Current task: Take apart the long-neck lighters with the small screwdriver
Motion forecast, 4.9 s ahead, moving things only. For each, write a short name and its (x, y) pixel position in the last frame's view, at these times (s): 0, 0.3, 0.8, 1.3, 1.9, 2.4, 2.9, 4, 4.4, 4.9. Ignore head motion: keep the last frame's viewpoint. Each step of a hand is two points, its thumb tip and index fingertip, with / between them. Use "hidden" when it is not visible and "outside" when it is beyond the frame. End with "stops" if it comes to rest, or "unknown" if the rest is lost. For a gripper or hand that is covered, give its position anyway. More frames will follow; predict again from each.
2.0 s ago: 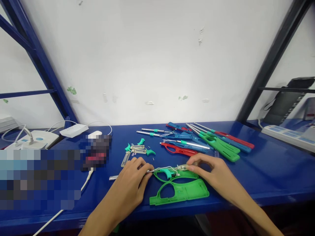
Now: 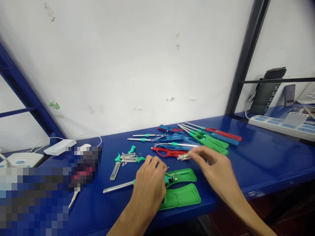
clear fuel tank: (184, 157) (184, 158) (168, 158) (167, 162) (170, 159) (151, 161) (154, 160) stops
metal lighter neck with wires: (124, 186) (124, 186) (124, 186) (124, 186) (124, 186) (124, 186) (138, 179) (108, 171) (96, 172) (115, 174)
teal lighter trigger: (167, 179) (167, 179) (167, 179) (167, 179) (167, 179) (167, 179) (167, 179) (160, 168) (152, 159) (162, 173)
green lighter casing half: (180, 176) (180, 176) (180, 176) (180, 176) (180, 176) (180, 176) (169, 179) (172, 173) (169, 170) (170, 171)
left hand: (161, 167)/(165, 171) (162, 166)/(167, 164) (161, 162)/(164, 163) (159, 165)/(165, 169) (139, 157)/(144, 158) (126, 153)/(126, 159) (143, 181)/(145, 182) (151, 160)/(152, 163) (140, 150)/(142, 152) (156, 157)/(158, 160)
right hand: (189, 152)/(189, 156) (189, 152)/(189, 156) (171, 152)/(168, 156) (171, 162)/(166, 165) (174, 158)/(169, 160) (155, 151)/(147, 151) (173, 174)/(169, 173) (175, 176)/(171, 173) (176, 172)/(172, 172) (179, 168)/(178, 165)

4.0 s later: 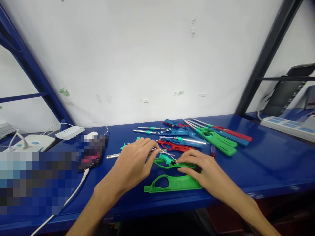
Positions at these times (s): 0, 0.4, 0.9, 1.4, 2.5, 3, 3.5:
metal lighter neck with wires: (117, 155) (106, 155) (123, 159) (114, 157) (143, 129) stops
teal lighter trigger: (166, 159) (159, 149) (168, 164) (168, 164) hidden (129, 146) hidden
left hand: (158, 150)/(158, 153) (147, 140)/(149, 142) (163, 148)/(165, 150) (155, 143)/(157, 144) (170, 165)/(169, 161) (142, 144)/(141, 148) (148, 176)/(144, 178)
right hand: (179, 167)/(176, 165) (181, 164)/(177, 164) (185, 160)/(184, 157) (188, 155)/(185, 153) (185, 160)/(180, 161) (185, 161)/(180, 161) (179, 191)/(178, 177)

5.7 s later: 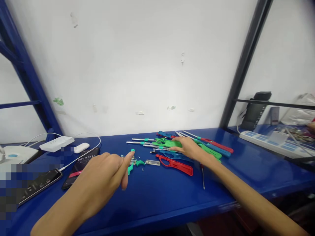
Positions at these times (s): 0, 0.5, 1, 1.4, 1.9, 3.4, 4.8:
green lighter casing half: (172, 144) (173, 152) stops
green long-neck lighter: (208, 151) (204, 153) (201, 147) (196, 142) (165, 179) (158, 184) (159, 182)
small red-handled screwdriver: (202, 169) (202, 169) (202, 169) (202, 169) (202, 169) (199, 158) (178, 156)
left hand: (133, 156)/(120, 192) (128, 151)/(131, 160) (121, 155)/(128, 129) (134, 158)/(144, 140) (153, 181)/(165, 170) (146, 188)/(152, 178) (145, 187)/(150, 182)
right hand: (170, 147)/(171, 140) (199, 151)/(201, 151) (201, 150)/(202, 144) (200, 139)/(200, 132) (185, 152)/(184, 148) (192, 157)/(197, 158) (176, 156)/(172, 152)

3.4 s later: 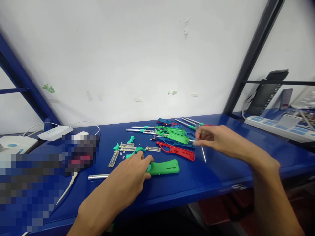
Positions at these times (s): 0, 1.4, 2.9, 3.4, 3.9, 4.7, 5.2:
green long-neck lighter: (157, 168) (157, 167) (158, 168) (157, 168) (156, 162) stops
small red-handled screwdriver: (201, 142) (179, 139) (179, 138) (182, 141) (178, 141) (178, 139) (179, 138)
left hand: (146, 172)/(152, 163) (145, 171)/(150, 166) (136, 172)/(153, 160) (136, 172)/(153, 161) (139, 166)/(152, 157) (139, 166)/(152, 159) (141, 164)/(154, 156)
right hand: (193, 141)/(199, 142) (177, 139)/(172, 136) (176, 135)/(168, 131) (183, 136)/(174, 130) (181, 141)/(174, 144) (178, 134)/(178, 132) (178, 135)/(177, 132)

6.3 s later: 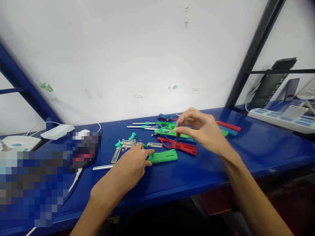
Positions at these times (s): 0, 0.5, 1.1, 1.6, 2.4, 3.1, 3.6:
small red-handled screwdriver: (178, 134) (178, 133) (178, 134) (178, 132) (188, 120) hidden hidden
right hand: (176, 130)/(177, 125) (177, 130)/(173, 124) (176, 130)/(174, 126) (177, 129)/(172, 125) (192, 118)/(188, 104) (176, 150)/(176, 154) (178, 146)/(176, 152)

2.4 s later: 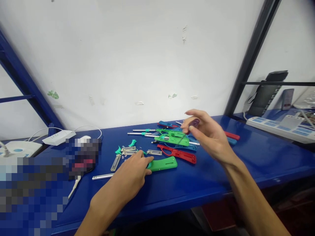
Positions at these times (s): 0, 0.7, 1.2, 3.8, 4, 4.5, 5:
green long-neck lighter: (157, 165) (157, 165) (157, 167) (148, 173) (146, 175) (154, 172) (161, 161)
small red-handled screwdriver: (187, 131) hidden hidden (203, 145) stops
left hand: (148, 168)/(154, 158) (148, 168)/(155, 158) (144, 170)/(155, 161) (147, 208)/(137, 224) (142, 149)/(148, 147) (146, 184)/(146, 176) (149, 169)/(151, 159)
right hand: (191, 128)/(187, 114) (176, 159)/(176, 163) (178, 154)/(176, 160) (166, 170)/(166, 161) unknown

